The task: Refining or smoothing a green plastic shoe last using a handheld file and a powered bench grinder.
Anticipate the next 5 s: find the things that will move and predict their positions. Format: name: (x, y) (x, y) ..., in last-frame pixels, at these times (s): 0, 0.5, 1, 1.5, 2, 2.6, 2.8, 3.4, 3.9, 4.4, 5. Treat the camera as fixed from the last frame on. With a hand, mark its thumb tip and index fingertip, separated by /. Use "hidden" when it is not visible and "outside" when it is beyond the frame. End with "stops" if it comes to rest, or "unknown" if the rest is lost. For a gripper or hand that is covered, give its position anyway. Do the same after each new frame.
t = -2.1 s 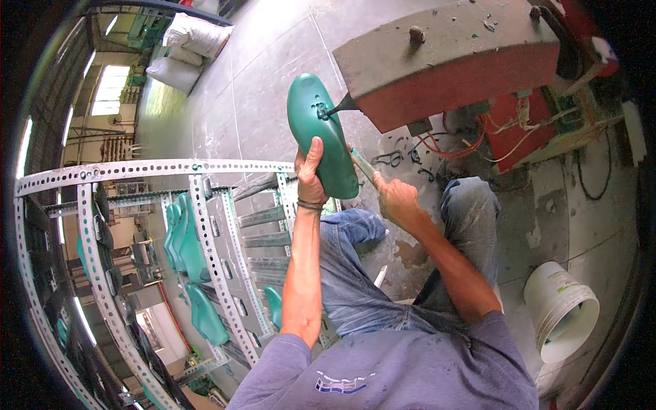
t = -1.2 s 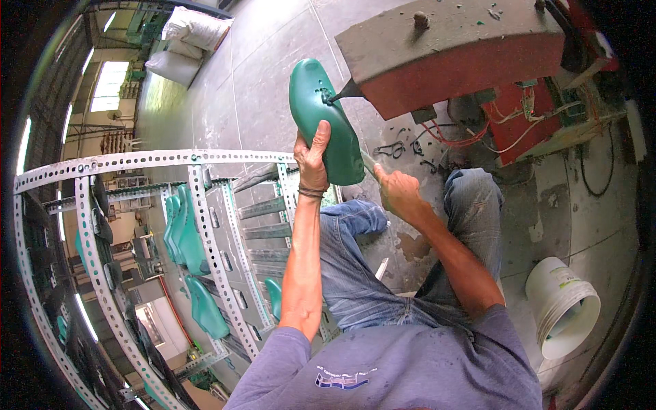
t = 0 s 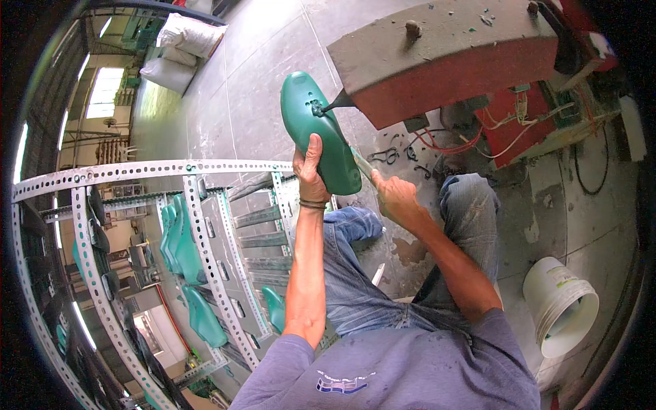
green plastic shoe last: (320, 131) (320, 132) (321, 131) (321, 131) (322, 131) (323, 130) (324, 130) (331, 129) (333, 129) (324, 135) (305, 157)
long flat metal file: (370, 172) (370, 173) (369, 172) (369, 173) (369, 172) (370, 174) (370, 174) (372, 177) (376, 181) stops
left hand: (308, 137)/(328, 133) (308, 136)/(330, 134) (306, 136)/(337, 135) (306, 136)/(338, 134) (306, 136)/(338, 133) (308, 134)/(340, 131) (309, 132)/(340, 133) (314, 132)/(346, 129) (317, 131)/(349, 131) (311, 138)/(338, 137) (296, 171)/(314, 160)
right hand: (382, 192)/(379, 173) (383, 194)/(378, 174) (381, 191)/(379, 175) (381, 191)/(378, 174) (382, 191)/(379, 174) (380, 191)/(378, 173) (380, 189)/(379, 175) (381, 191)/(380, 178) (382, 190)/(384, 184) (386, 192)/(382, 178) (386, 195)/(387, 185)

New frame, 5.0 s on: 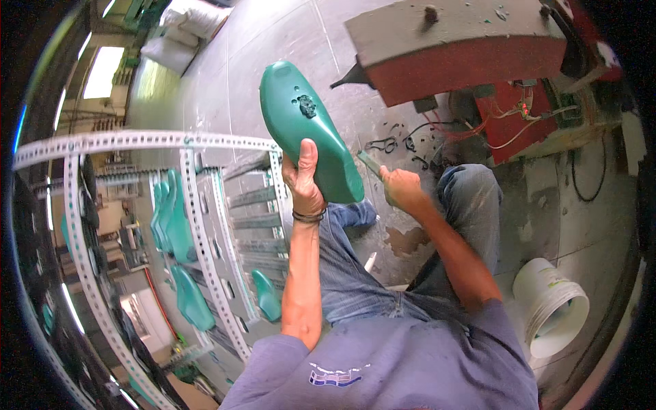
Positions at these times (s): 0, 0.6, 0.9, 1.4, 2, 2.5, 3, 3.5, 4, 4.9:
green plastic shoe last: (309, 130) (351, 217) (358, 217) (368, 224) (362, 224) (370, 223) (360, 228) stops
long flat metal file: (376, 168) (380, 171) (366, 185) (361, 197) (363, 191) (373, 200) (367, 193) (374, 195) (368, 203) (370, 203)
left hand: (300, 143)/(317, 135) (343, 220)/(365, 219) (356, 221)/(365, 211) (368, 230)/(375, 221) (357, 227)/(376, 225) (364, 228)/(378, 223) (353, 231)/(374, 230) stops
right hand: (384, 180)/(385, 171) (399, 215)/(402, 199) (395, 213)/(408, 208) (395, 219)/(410, 208) (398, 218)/(417, 214) (405, 226)/(419, 217) (403, 223)/(419, 220) (406, 224)/(421, 218) (403, 232)/(421, 228) (404, 231)/(419, 227)

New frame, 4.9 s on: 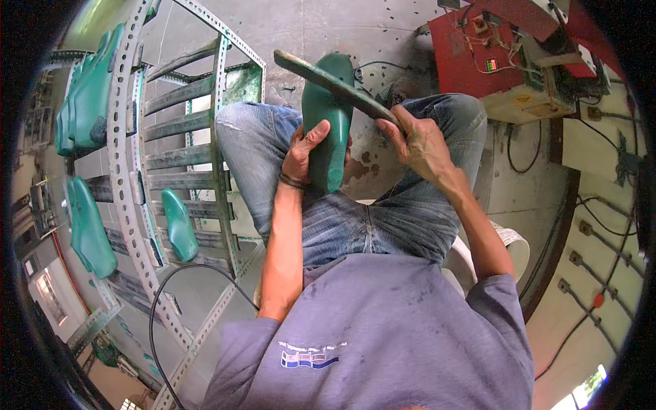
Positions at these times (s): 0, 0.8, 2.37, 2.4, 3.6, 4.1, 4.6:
green plastic shoe last: (328, 120) (330, 121) (311, 16) (313, 12) outside stops
long flat metal file: (344, 91) (352, 100) (365, 47) (368, 46) (364, 41) (357, 38) (353, 37)
left hand: (323, 121)/(341, 129) (329, 123)/(343, 130) (323, 26)/(316, 19) (324, 20)/(317, 13) (359, 7)/outside (358, 8)/outside (359, 7)/outside
right hand: (381, 125)/(395, 126) (388, 132)/(402, 129) (363, 56)/(366, 46) (362, 53)/(367, 43) (361, 51)/(366, 43) (354, 51)/(360, 40) (350, 51)/(357, 38)

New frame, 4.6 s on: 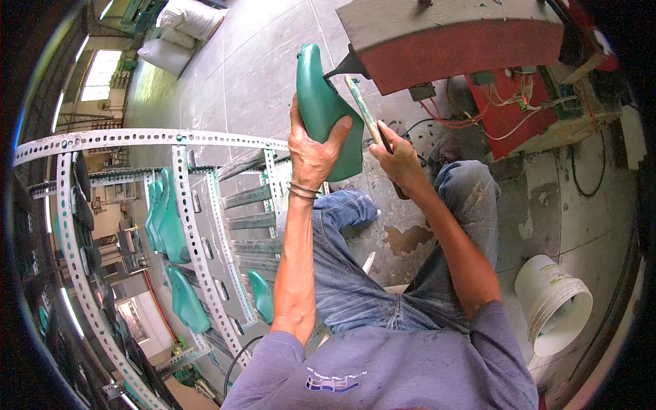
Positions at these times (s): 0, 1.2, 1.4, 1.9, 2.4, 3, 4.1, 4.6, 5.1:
green plastic shoe last: (325, 112) (322, 112) (322, 112) (315, 115) (310, 115) (325, 124) (330, 122) (310, 237) (325, 274)
long flat metal file: (373, 128) (369, 132) (370, 132) (372, 128) (371, 132) (373, 131) (369, 133) (376, 146) (334, 214)
left hand: (349, 121)/(310, 95) (339, 125)/(319, 107) (334, 124)/(324, 110) (318, 125)/(326, 116) (311, 123)/(324, 113) (329, 130)/(329, 118) (345, 130)/(329, 115) (286, 255)/(340, 238) (308, 289)/(352, 278)
right hand: (372, 147)/(379, 125) (371, 152)/(378, 128) (373, 151)/(378, 128) (373, 148)/(380, 125) (371, 151)/(379, 126) (373, 151)/(380, 123) (372, 155)/(377, 130) (383, 171)/(382, 163) (386, 245)/(396, 234)

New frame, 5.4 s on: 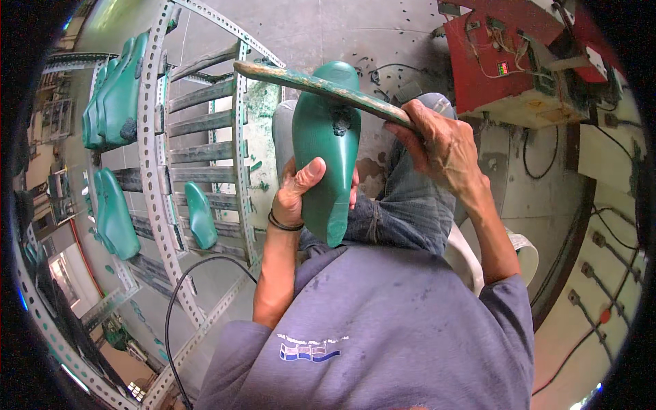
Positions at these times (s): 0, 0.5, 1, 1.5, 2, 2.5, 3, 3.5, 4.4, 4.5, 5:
green plastic shoe last: (327, 149) (329, 159) (325, 161) (322, 161) (319, 161) (321, 162) (323, 162) (327, 165) (317, 157) (323, 147) (328, 145)
long flat metal file: (343, 95) (356, 100) (365, 76) (354, 104) (358, 103) (351, 131) (349, 127) (350, 130) (431, 115) (424, 122) (428, 129)
left hand: (313, 160)/(347, 162) (316, 165)/(347, 167) (308, 166)/(345, 171) (308, 162)/(343, 168) (309, 161)/(337, 165) (308, 162)/(341, 171) (302, 157)/(344, 166) (314, 163)/(346, 172) (279, 157)/(344, 157) (274, 149)/(348, 141) (305, 201)/(338, 148)
right hand: (395, 130)/(405, 123) (402, 139)/(419, 135) (401, 145)/(405, 155) (391, 154)/(411, 163) (393, 145)/(415, 166) (389, 162)/(412, 165) (382, 163)/(397, 167) (391, 160)/(411, 162) (438, 149)/(421, 167) (428, 153)/(418, 169) (430, 148)/(422, 164)

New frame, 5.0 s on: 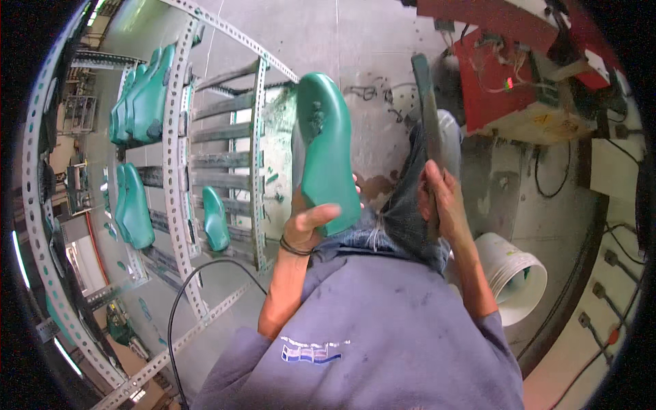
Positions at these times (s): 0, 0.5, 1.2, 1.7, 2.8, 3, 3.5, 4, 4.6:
green plastic shoe last: (327, 152) (290, 156) (132, 178) (159, 206) (147, 216) stops
long flat metal file: (430, 141) (417, 151) (432, 147) (428, 151) (428, 157) (416, 158) (417, 163) (407, 170) (396, 175)
green plastic shoe last: (215, 218) (215, 218) (215, 218) (215, 218) (243, 196) (225, 207) (220, 203) (266, 157) (323, 183)
left hand: (304, 201)/(340, 156) (266, 208)/(334, 168) (145, 220)/(129, 194) (161, 226)/(147, 221) (244, 204)/(236, 207) (237, 220)/(222, 220) (214, 200)/(224, 194) (229, 161)/(263, 142) (286, 166)/(342, 151)
right hand: (431, 160)/(425, 176) (415, 168)/(413, 182) (429, 166)/(426, 178) (427, 167)/(425, 178) (424, 181)/(431, 185) (414, 185)/(422, 187) (411, 184)/(418, 187) (402, 191)/(409, 190) (391, 198)/(396, 199)

